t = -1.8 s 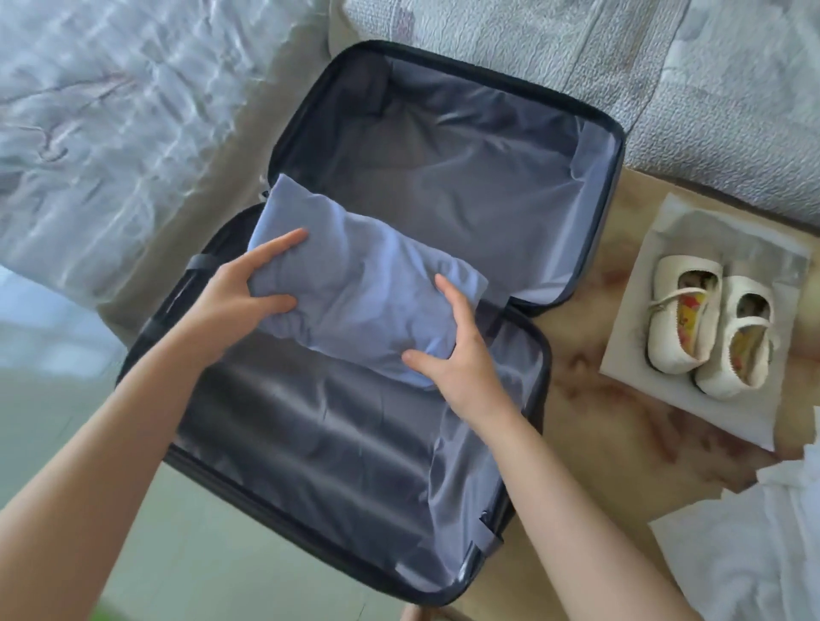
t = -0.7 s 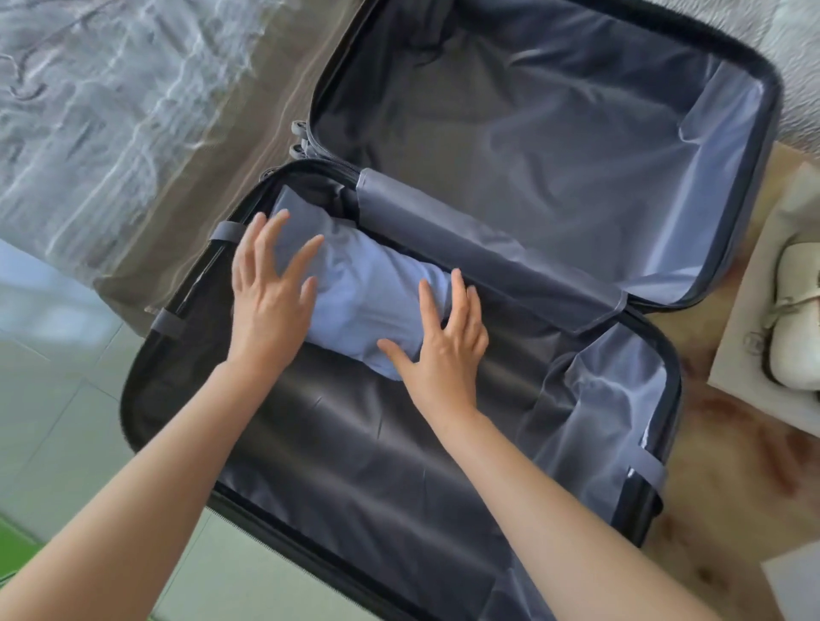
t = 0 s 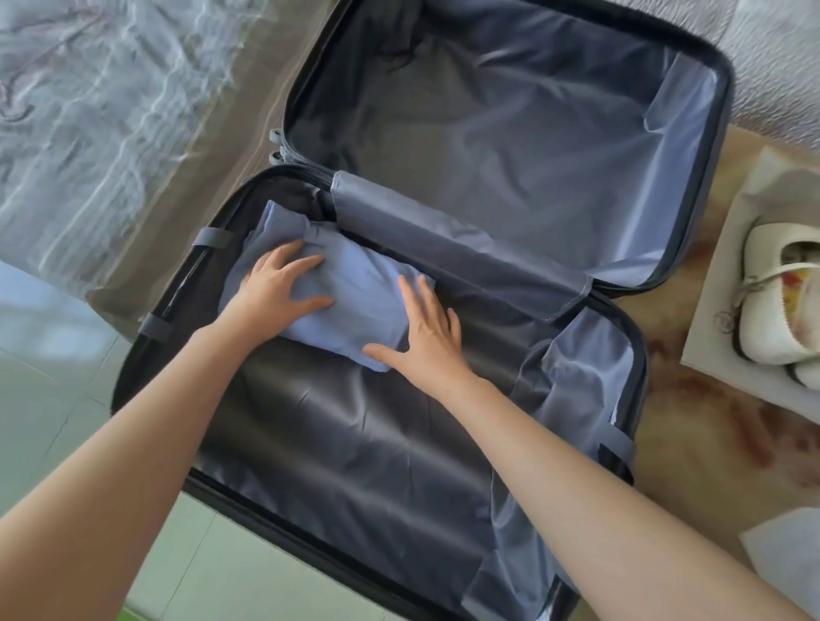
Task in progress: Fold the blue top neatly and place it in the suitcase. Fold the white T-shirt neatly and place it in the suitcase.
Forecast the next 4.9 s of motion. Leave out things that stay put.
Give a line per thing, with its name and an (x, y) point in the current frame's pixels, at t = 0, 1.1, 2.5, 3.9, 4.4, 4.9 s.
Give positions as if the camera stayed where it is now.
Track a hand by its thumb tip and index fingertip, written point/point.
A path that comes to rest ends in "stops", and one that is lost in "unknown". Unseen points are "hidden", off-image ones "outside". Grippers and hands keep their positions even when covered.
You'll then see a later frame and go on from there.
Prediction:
folded blue top: (336, 289) (432, 320) stops
white T-shirt with bear print: (788, 557) (788, 557) outside outside outside outside
left hand: (328, 296)/(320, 253) outside (714, 545)/(703, 556) (810, 467)/(773, 447) outside (689, 500)/(679, 502)
right hand: (366, 344)/(405, 272) outside outside/(800, 588) outside outside (755, 581)/(736, 525)

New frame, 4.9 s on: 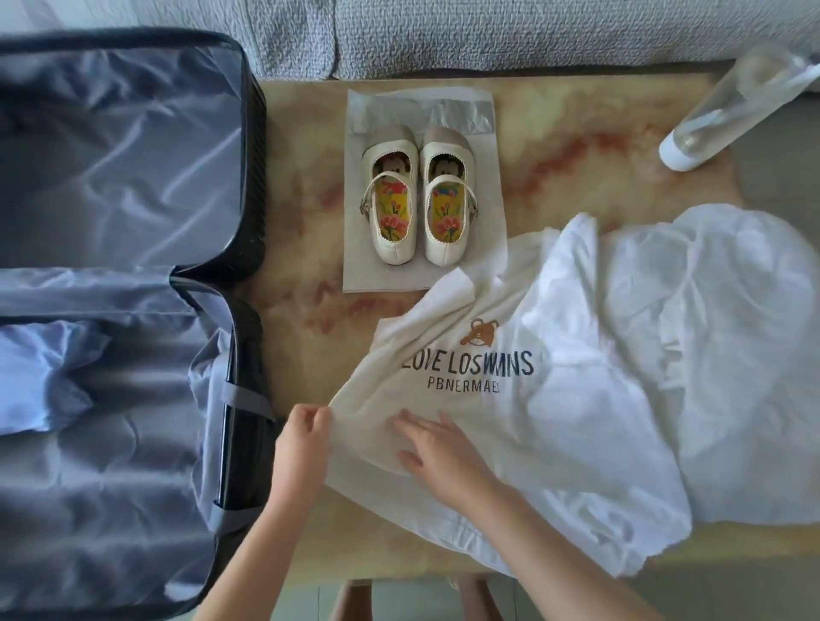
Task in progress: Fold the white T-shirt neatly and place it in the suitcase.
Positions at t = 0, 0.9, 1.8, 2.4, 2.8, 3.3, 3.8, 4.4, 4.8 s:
white T-shirt with bear print: (512, 416) (487, 418) (424, 437) (430, 431) (429, 399) (433, 387) (437, 385) (435, 396) (442, 396)
left hand: (321, 406)/(327, 410) (432, 299)/(431, 307) (309, 336)/(304, 287) (344, 306)/(337, 311) (296, 247)/(286, 247) (334, 303)/(321, 260) (338, 395)/(317, 398) (350, 453)/(313, 441) (336, 509)/(312, 489)
right hand: (401, 441)/(390, 403) (507, 350)/(503, 326) (475, 317)/(493, 293) (503, 320)/(500, 315) (560, 280)/(564, 297) (498, 293)/(511, 254) (413, 444)/(424, 387) (413, 520)/(413, 479) (425, 534)/(423, 527)

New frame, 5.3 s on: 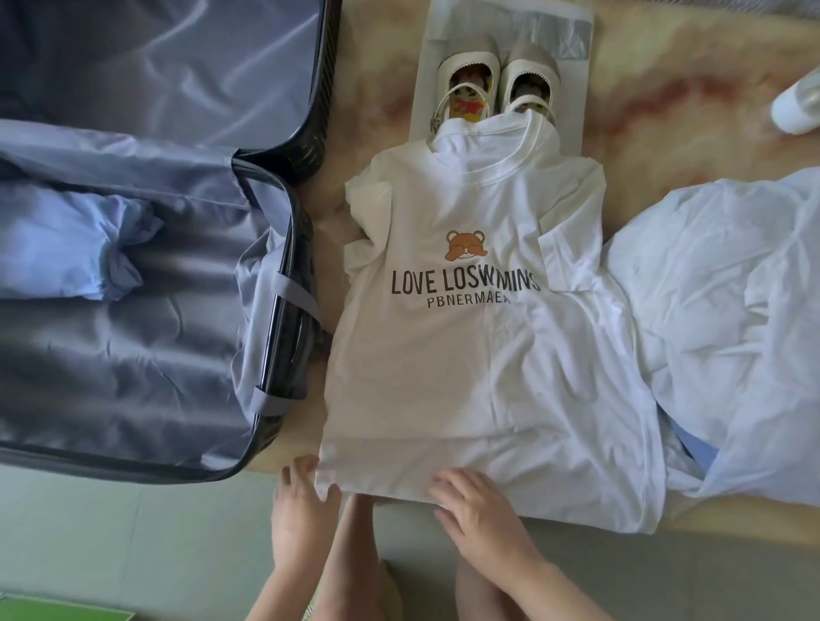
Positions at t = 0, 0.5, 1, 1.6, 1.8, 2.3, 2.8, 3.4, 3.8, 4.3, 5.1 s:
white T-shirt with bear print: (487, 333) (491, 329) (489, 326) (473, 331) (473, 328) (459, 330) (452, 320) stops
left hand: (330, 490)/(321, 466) (323, 436)/(327, 425) (326, 446)/(325, 438) (346, 436)/(346, 406) (380, 392)/(380, 352) (397, 343)/(382, 304) (399, 284)/(379, 246) (370, 291)/(380, 253) (355, 222)/(351, 204) (390, 299)/(399, 278) (362, 266)/(368, 250)
right hand: (437, 514)/(429, 500) (402, 391)/(372, 364) (351, 307)/(355, 296) (384, 292)/(368, 272) (380, 242)/(389, 217) (341, 172)/(343, 174) (352, 165)/(347, 165) (418, 189)/(435, 198) (423, 192)/(422, 181) (435, 191)/(428, 173) (357, 159)/(372, 150)

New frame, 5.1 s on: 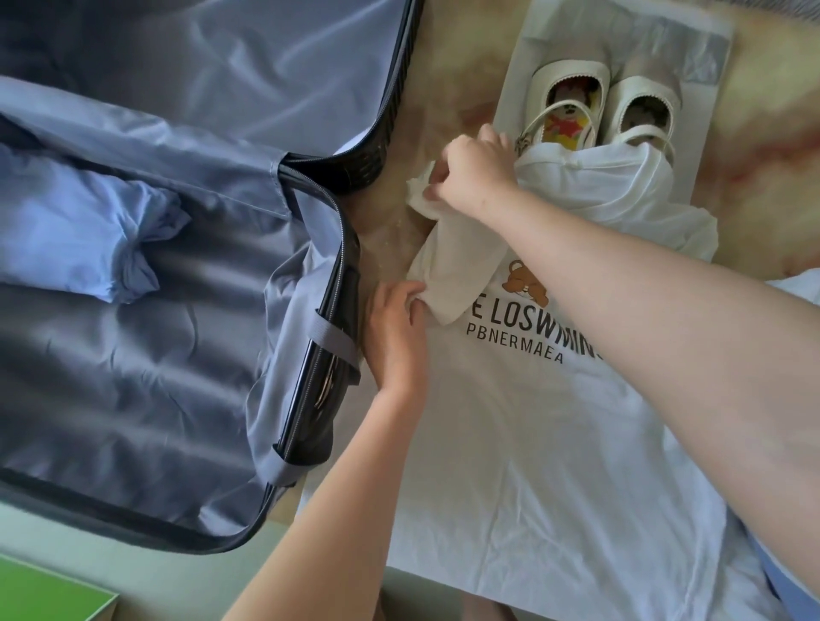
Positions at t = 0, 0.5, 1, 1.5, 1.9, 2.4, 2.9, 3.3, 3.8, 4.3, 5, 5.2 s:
white T-shirt with bear print: (512, 384) (512, 379) (514, 375) (513, 375) (518, 386) (516, 381) (516, 376) (528, 375) stops
left hand: (411, 302)/(420, 284) (395, 325)/(399, 251) (438, 307)/(421, 264) (443, 301)/(405, 259) (455, 301)/(463, 271) (611, 312)/(606, 301) (653, 328)/(622, 317) (660, 314)/(633, 308) (650, 327)/(637, 325) (618, 326)/(605, 309) (622, 324)/(648, 310) (659, 283)/(699, 274)
right hand: (423, 175)/(442, 165) (417, 136)/(411, 131) (421, 252)/(420, 203) (429, 245)/(422, 197) (570, 304)/(552, 278) (701, 236)/(692, 223) (670, 257)/(679, 252) (725, 206)/(730, 200) (723, 203)/(716, 203) (679, 202)/(709, 189) (702, 334)/(692, 320) (662, 407)/(660, 381)

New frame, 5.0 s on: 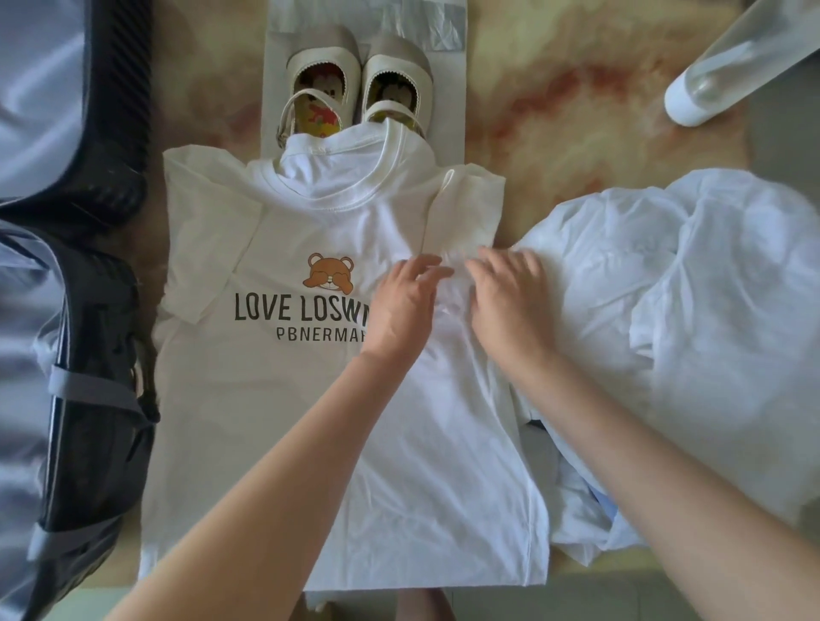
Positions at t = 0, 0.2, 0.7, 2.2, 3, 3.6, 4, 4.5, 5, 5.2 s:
white T-shirt with bear print: (340, 365) (342, 367) (341, 362) (343, 359) (339, 366) (348, 366) (350, 364) (346, 376) (288, 380) (266, 371)
left hand: (421, 293)/(442, 274) (442, 247)/(475, 231) (472, 262)/(485, 211) (471, 251)/(488, 204) (479, 242)/(485, 241) (510, 219)/(465, 209) (490, 214)/(464, 200) (463, 191)/(463, 194) (247, 166)/(246, 170) (171, 181)/(171, 182)
right hand: (474, 286)/(475, 275) (473, 361)/(465, 337) (509, 342)/(473, 317) (448, 330)/(478, 296) (520, 440)/(539, 442) (551, 460)/(549, 463) (531, 444)/(529, 445) (471, 469)/(471, 466) (269, 496)/(269, 487) (215, 489)/(219, 482)

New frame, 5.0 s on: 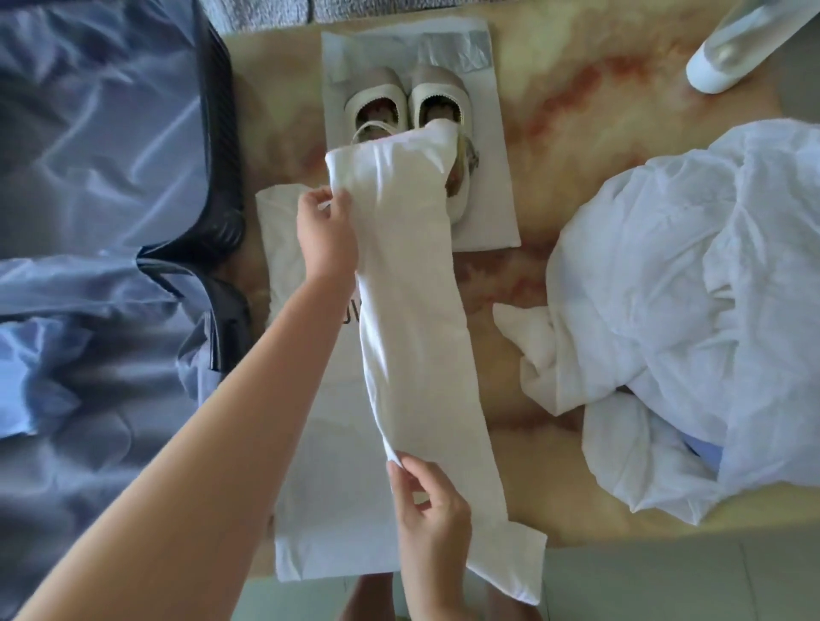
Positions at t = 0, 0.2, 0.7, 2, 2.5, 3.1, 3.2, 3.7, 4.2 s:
white T-shirt with bear print: (391, 365) (365, 363) (353, 365) (352, 360) (354, 366) (367, 365) (392, 360) (436, 358) (431, 358)
left hand: (338, 188)/(336, 192) (276, 212)/(274, 213) (245, 239)/(250, 224) (264, 254)/(238, 216) (309, 331)/(318, 292) (378, 399)/(352, 353) (406, 402)/(382, 353) (400, 422)/(389, 392) (362, 418)/(361, 414)
right hand: (394, 464)/(389, 459) (341, 468)/(342, 463) (292, 475)/(288, 463) (307, 462)/(287, 438) (337, 456)/(314, 439) (452, 395)/(457, 401) (485, 401)/(489, 404) (496, 408)/(501, 403) (373, 494)/(389, 482)

